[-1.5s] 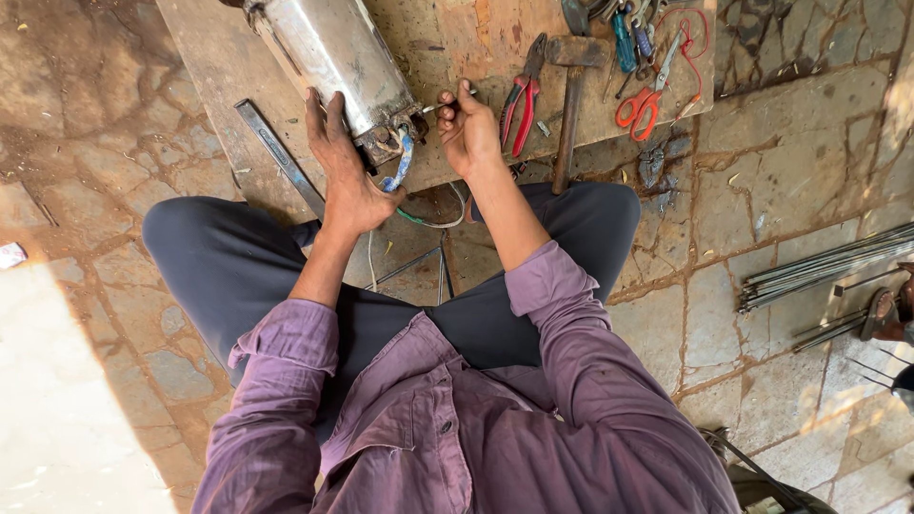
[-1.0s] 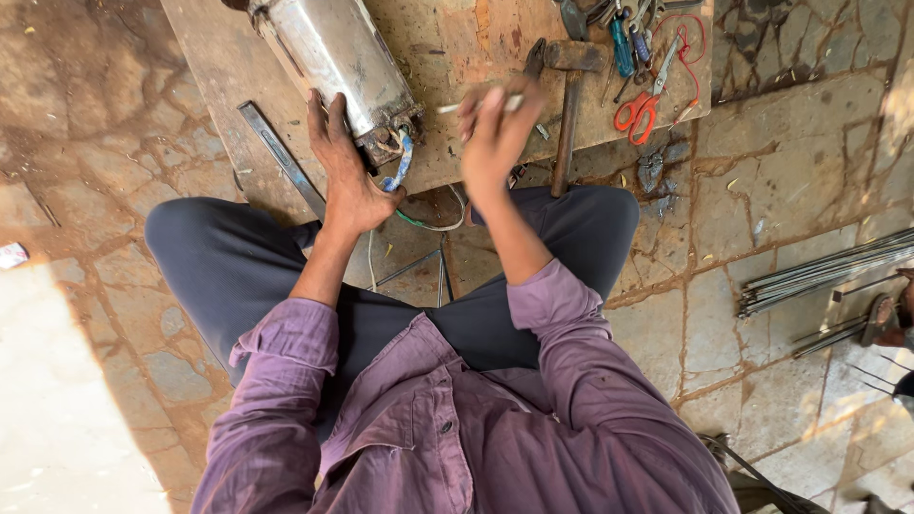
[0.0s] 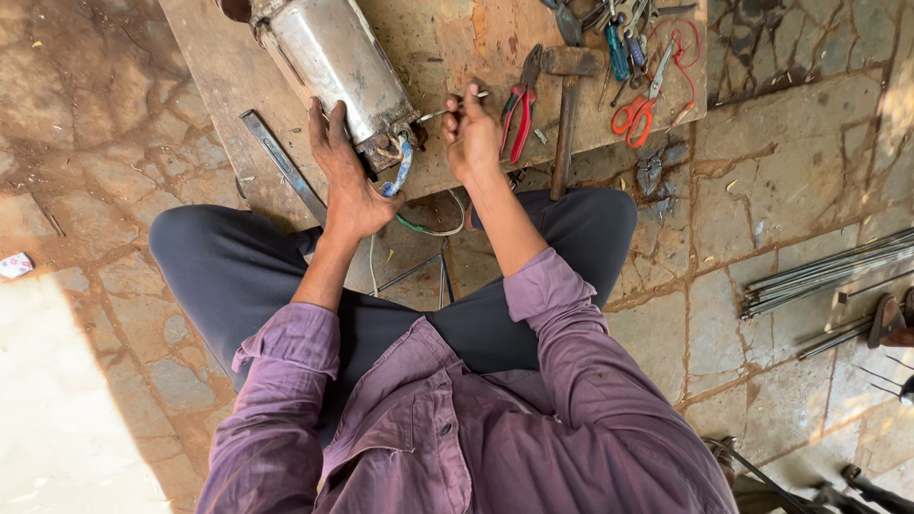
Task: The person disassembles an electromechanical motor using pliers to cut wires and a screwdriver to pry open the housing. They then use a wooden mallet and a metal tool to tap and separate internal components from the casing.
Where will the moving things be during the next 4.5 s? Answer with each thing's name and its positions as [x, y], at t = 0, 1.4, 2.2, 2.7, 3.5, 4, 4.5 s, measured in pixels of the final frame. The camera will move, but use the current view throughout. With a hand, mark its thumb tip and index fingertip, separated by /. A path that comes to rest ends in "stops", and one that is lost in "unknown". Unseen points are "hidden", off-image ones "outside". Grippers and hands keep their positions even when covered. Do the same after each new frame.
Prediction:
steel cylindrical pump motor: [336, 67] [333, 66] [335, 65] [330, 55] [322, 55] stops
small silver wrench: [453, 107] hidden hidden [496, 100] [491, 111] stops
red-handled pliers: [521, 101] [521, 101] [521, 101] [529, 90] [465, 197] [440, 207] [446, 193]
right hand: [476, 88]/[468, 88] [456, 126]/[449, 130] [434, 147]/[432, 148] [483, 136]/[482, 110] [474, 223]/[455, 194] [465, 226]/[430, 182] [470, 220]/[446, 171]

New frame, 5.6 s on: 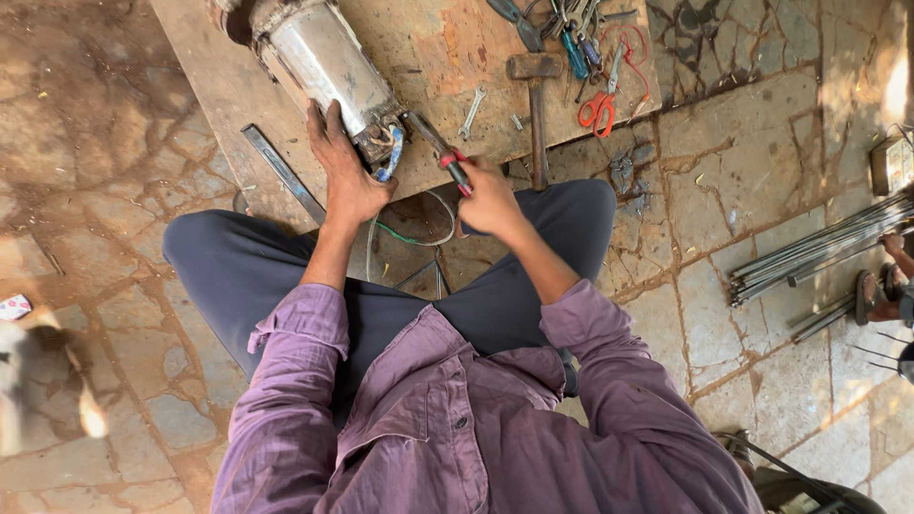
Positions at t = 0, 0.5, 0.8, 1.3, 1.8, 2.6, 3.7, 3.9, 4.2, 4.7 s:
red-handled pliers: [446, 154] [443, 150] [445, 168] [445, 168] [447, 163] [445, 162] [496, 120] [502, 102] [498, 94] [505, 104]
left hand: [389, 170]/[330, 102] [393, 172]/[329, 102] [395, 159]/[329, 104] [394, 171]/[330, 103] [390, 170]/[332, 103] [395, 158]/[328, 102] [389, 174]/[332, 101] [392, 172]/[333, 98] [396, 172]/[338, 95] [404, 155]/[340, 88]
right hand: [472, 202]/[452, 167] [467, 211]/[447, 171] [471, 213]/[434, 172] [472, 211]/[435, 175] [477, 210]/[445, 172] [470, 211]/[437, 177] [496, 154]/[493, 136] [498, 127]/[512, 113] [492, 112]/[505, 92] [485, 105]/[490, 101]

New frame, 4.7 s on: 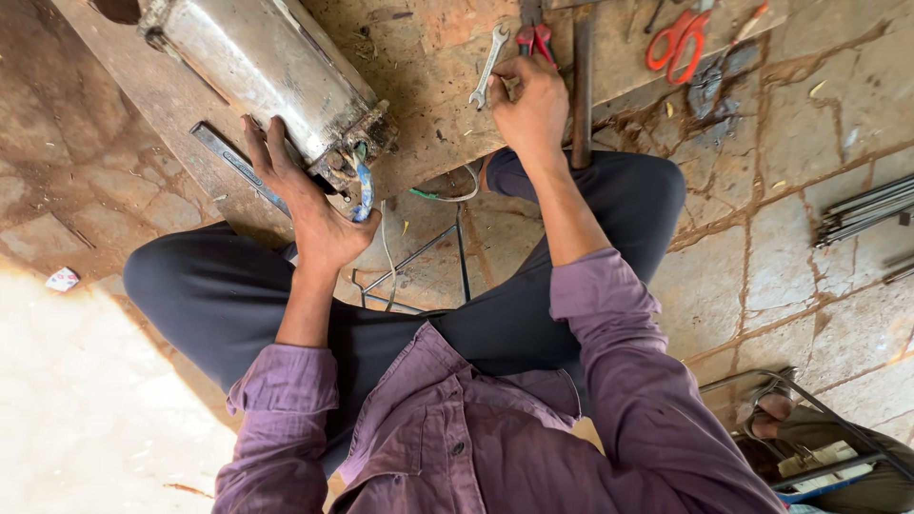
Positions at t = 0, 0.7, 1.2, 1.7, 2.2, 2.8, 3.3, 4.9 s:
steel cylindrical pump motor: [257, 69] [253, 59] [258, 73] [246, 81] [240, 88] [233, 112] hidden hidden
motor cable with blue tape: [364, 191] [364, 191] [364, 191] [364, 191] [364, 191] [364, 191] [395, 189] [469, 69]
left hand: [378, 190]/[272, 126] [375, 185]/[272, 127] [378, 202]/[275, 127] [376, 214]/[270, 137] [375, 214]/[269, 140] [392, 232]/[269, 146] unknown
right hand: [493, 80]/[500, 75] [494, 80]/[495, 75] [385, 49]/[382, 35] [443, 8]/outside [404, 36]/[404, 24] [448, 93]/[451, 79] [377, 240]/[374, 230] [459, 148]/[463, 130]

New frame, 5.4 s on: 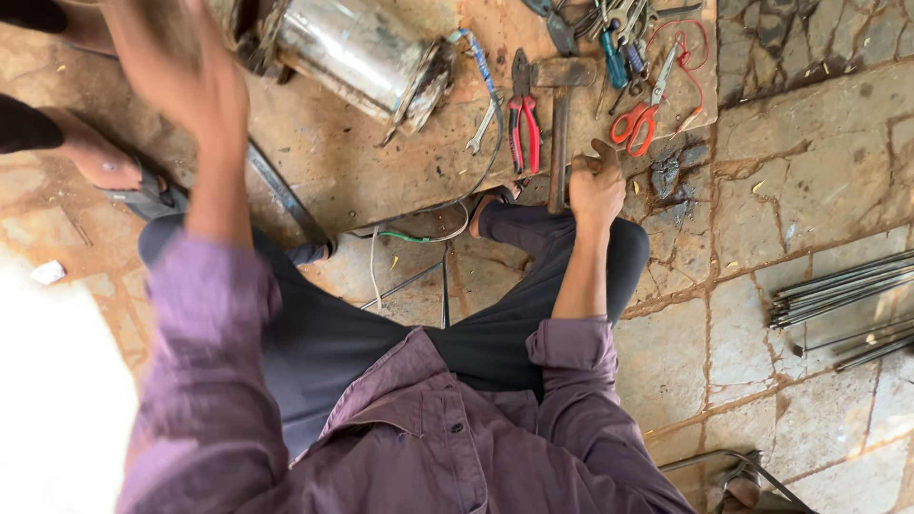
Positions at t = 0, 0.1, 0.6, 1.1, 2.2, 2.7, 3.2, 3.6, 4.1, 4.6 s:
wooden-handled hammer: [561, 109] [561, 109] [561, 109] [561, 109] [561, 109] [578, 113] [647, 190] [592, 346] [564, 326] [569, 333]
flat steel chisel: [286, 196] [286, 196] [286, 196] [286, 196] [286, 196] [288, 216] [348, 243] [455, 191] [453, 174] [466, 181]
right hand: [582, 161]/[589, 145] [573, 149]/[579, 144] [461, 333]/[494, 340] [481, 490]/[479, 493] [600, 200]/[640, 148] [567, 178]/[582, 179] [571, 234]/[566, 235] [552, 337]/[557, 331] [548, 366]/[540, 334] [561, 368]/[551, 331]

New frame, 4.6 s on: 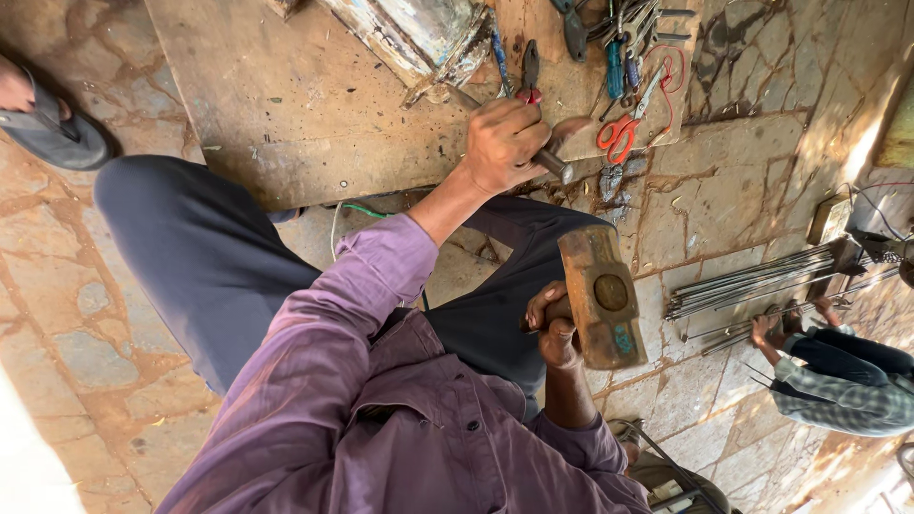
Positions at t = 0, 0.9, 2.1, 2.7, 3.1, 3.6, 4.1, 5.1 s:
wooden-handled hammer: [593, 300] [593, 273] [595, 255] [603, 224] [731, 412] [630, 231] [623, 250] [669, 330]
flat steel chisel: [511, 133] [515, 132] [514, 122] [507, 119] [533, 128] [516, 128] stops
left hand: [564, 139]/[535, 142] [571, 121]/[534, 138] [560, 130]/[542, 120] [555, 113]/[538, 121] [579, 152]/[560, 119] [566, 145]/[545, 130] [555, 133]/[539, 130] [556, 151]/[535, 133]
right hand: [568, 331]/[548, 295] [596, 302]/[563, 279] [605, 279]/[559, 284] [618, 260]/[568, 270] [674, 300]/[616, 293] [638, 256]/[587, 268] [622, 290]/[577, 277] [616, 304]/[588, 292]

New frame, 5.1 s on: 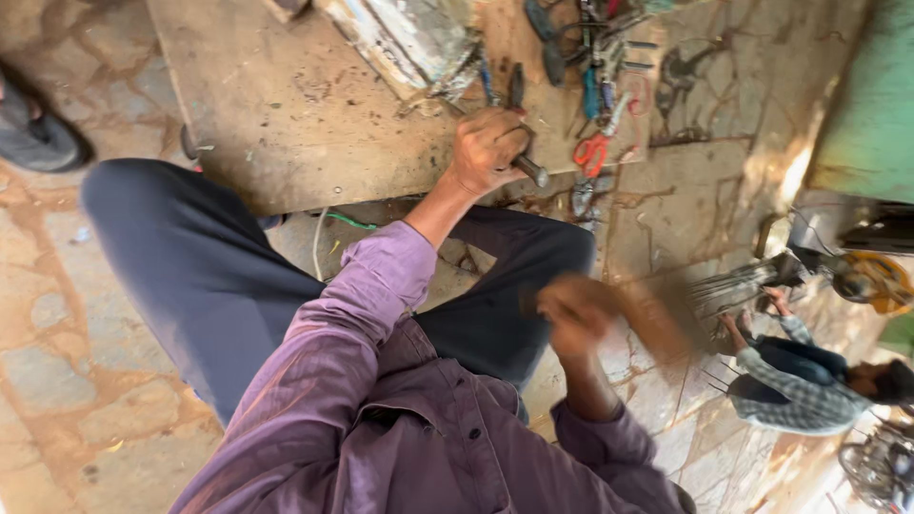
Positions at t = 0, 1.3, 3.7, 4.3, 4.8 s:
steel cylindrical pump motor: [400, 36] [400, 36] [400, 36] outside [407, 14]
wooden-handled hammer: [643, 317] [566, 130] stops
flat steel chisel: [496, 141] [292, 132] [334, 154] stops
left hand: [536, 158]/[517, 141] [290, 95]/[265, 69] unknown
right hand: [594, 297]/[567, 288] [492, 135]/[492, 122] [468, 173]/[471, 172] [497, 153]/[506, 150] [515, 156]/[508, 151]

